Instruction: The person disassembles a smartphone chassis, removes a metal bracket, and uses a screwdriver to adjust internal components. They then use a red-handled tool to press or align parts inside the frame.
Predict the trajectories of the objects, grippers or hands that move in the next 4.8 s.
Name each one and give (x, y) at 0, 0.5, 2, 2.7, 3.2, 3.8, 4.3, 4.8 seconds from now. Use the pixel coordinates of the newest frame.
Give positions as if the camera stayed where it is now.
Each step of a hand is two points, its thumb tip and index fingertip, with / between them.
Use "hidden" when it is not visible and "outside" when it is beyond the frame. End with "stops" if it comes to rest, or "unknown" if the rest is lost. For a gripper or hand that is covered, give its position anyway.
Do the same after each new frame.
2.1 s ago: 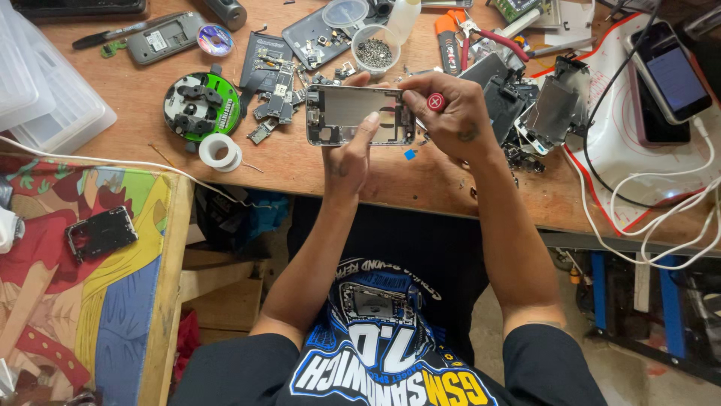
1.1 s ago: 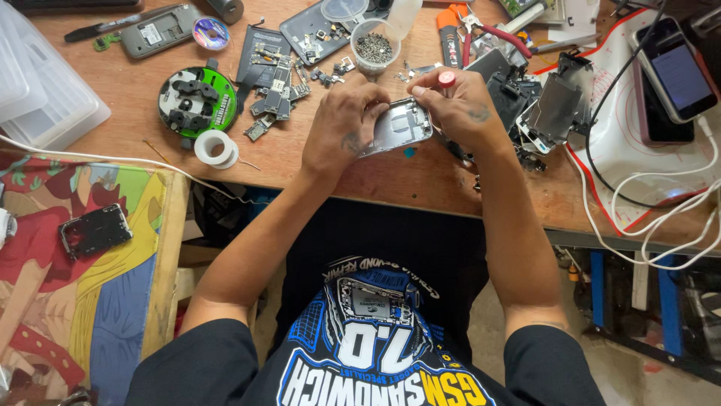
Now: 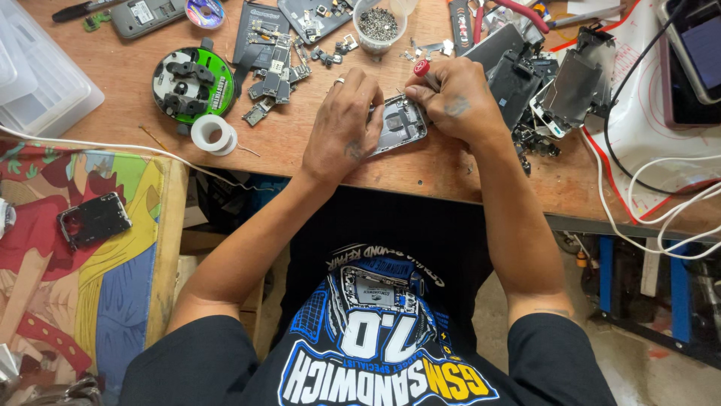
red-capped precision screwdriver: (422, 71) (436, 42) (433, 133) (434, 125) stops
left hand: (382, 111)/(376, 103) (380, 105)/(375, 100) (401, 148)/(378, 107) (405, 135)/(377, 103) stops
right hand: (408, 89)/(410, 83) (432, 48)/(431, 62) (423, 134)/(437, 142) (419, 112)/(433, 118) (424, 112)/(431, 98) (414, 126)/(430, 105) stops

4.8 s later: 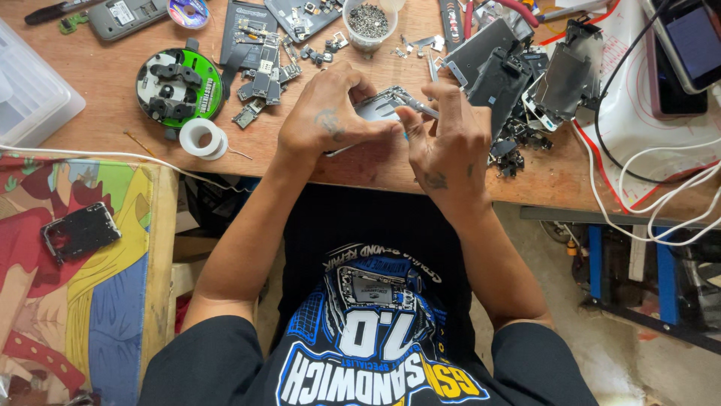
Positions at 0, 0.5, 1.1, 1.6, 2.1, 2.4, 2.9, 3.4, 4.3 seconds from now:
red-capped precision screwdriver: (426, 109) (433, 110) (433, 111) (431, 110) (433, 111) (433, 111) (438, 106) (432, 89) (419, 80)
left hand: (393, 130)/(366, 95) (396, 132)/(367, 95) (397, 131)/(368, 95) (394, 130)/(367, 94) (396, 133)/(368, 96) (395, 133)/(367, 96) (399, 148)/(368, 92) (381, 98)/(372, 101) (375, 97)/(370, 99)
right hand: (403, 113)/(424, 92) (412, 101)/(430, 83) (416, 105)/(431, 85) (415, 104)/(427, 85) (416, 110)/(431, 86) (417, 106)/(432, 87) (426, 102)/(444, 83) (430, 94)/(439, 94) (425, 85)/(421, 74)

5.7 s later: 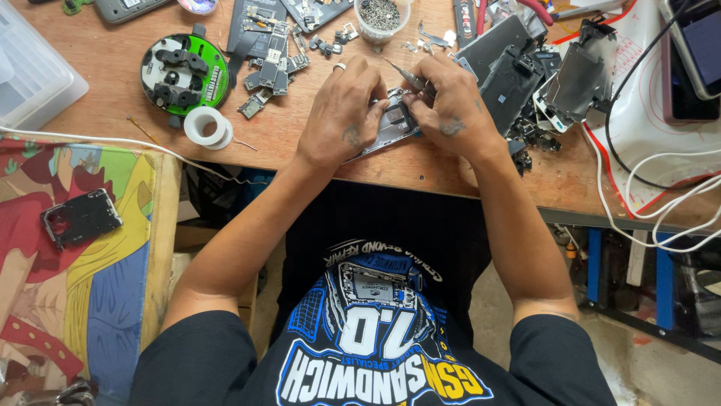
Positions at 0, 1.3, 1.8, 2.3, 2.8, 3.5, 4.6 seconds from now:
silver smartphone chassis: (381, 124) (383, 123) (383, 124) (383, 124) (384, 123) (385, 116) (362, 87)
red-capped precision screwdriver: (415, 82) (421, 81) (419, 82) (419, 80) (420, 78) (430, 72) (425, 66)
left hand: (386, 104)/(378, 99) (383, 100)/(379, 96) (388, 100)/(381, 92) (388, 95)/(381, 95) (388, 95)/(381, 95) (382, 89)/(376, 91) (343, 85)/(345, 82)
right hand: (407, 97)/(408, 87) (412, 86)/(412, 77) (415, 90)/(414, 82) (412, 88)/(415, 79) (406, 90)/(416, 81) (414, 80)/(417, 73) (411, 76)/(419, 70)

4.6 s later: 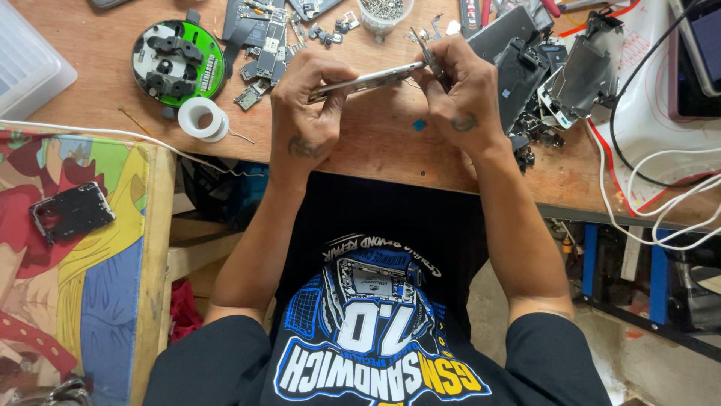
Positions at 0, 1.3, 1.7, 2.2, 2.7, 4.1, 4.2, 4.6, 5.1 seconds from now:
silver smartphone chassis: (367, 81) (352, 97) (351, 94) (367, 81) (376, 71) (369, 81) (370, 89) stops
red-capped precision screwdriver: (431, 61) (422, 64) (422, 64) (444, 53) (424, 81) (450, 61) (451, 61) (448, 64) (445, 66)
left hand: (348, 80)/(351, 76) (338, 68)/(324, 47) (343, 72)/(326, 54) (358, 81)/(337, 51) (385, 70)/(370, 55) (367, 85)/(338, 42) (378, 78)/(353, 39) (416, 73)/(392, 61) (398, 75)/(394, 62)
right hand: (417, 71)/(426, 65) (400, 86)/(410, 77) (404, 85)/(411, 74) (418, 66)/(429, 62) (396, 88)/(407, 78) (415, 79)/(420, 63) stops

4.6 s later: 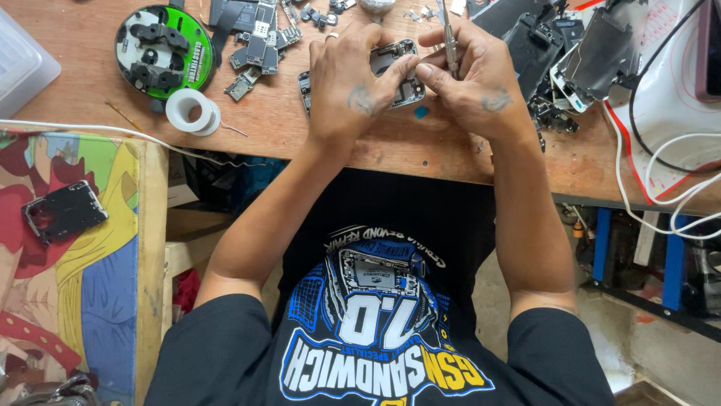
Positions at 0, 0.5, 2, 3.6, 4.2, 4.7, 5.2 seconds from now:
silver smartphone chassis: (365, 79) (365, 82) (320, 68) (351, 97) (368, 115) stops
red-capped precision screwdriver: (451, 47) (448, 50) (383, 83) hidden (415, 65) (408, 86) (412, 79)
left hand: (416, 59)/(389, 45) (396, 61)/(392, 46) (315, 19)/(308, 8) (340, 63)/(340, 36) (370, 72)/(382, 50) (372, 90)/(369, 61) (376, 81)/(371, 81)
right hand: (418, 69)/(422, 40) (416, 71)/(421, 42) (382, 85)/(389, 75) outside (394, 73)/(391, 62) (421, 87)/(402, 65) (424, 78)/(406, 63)

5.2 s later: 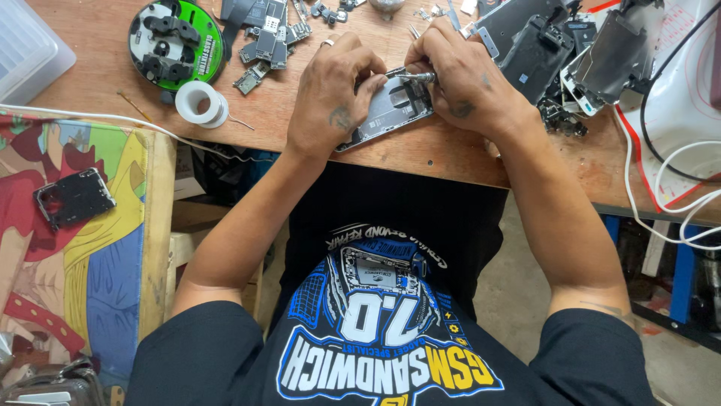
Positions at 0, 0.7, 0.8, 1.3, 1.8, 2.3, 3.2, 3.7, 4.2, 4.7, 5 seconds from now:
red-capped precision screwdriver: (425, 77) (425, 72) (425, 72) (425, 66) (420, 57) (424, 51) (439, 51) (444, 37) (440, 43) (424, 65) (435, 65)
left hand: (388, 77)/(383, 78) (386, 74)/(380, 75) (386, 74)/(380, 76) (383, 74)/(377, 75) (385, 74)/(379, 76) (386, 76)/(380, 77) (385, 68)/(379, 66) (383, 60)/(375, 59) (383, 69)/(377, 70) (392, 91)/(384, 87) (388, 87)/(377, 86)
right hand: (436, 75)/(419, 60) (432, 70)/(419, 54) (431, 70)/(419, 54) (402, 80)/(400, 61) (406, 71)/(409, 62) (411, 62)/(411, 59) (408, 68)/(412, 55) (409, 58)/(422, 33) (411, 51)/(418, 43) (409, 67)/(413, 59) (418, 74)/(422, 54)

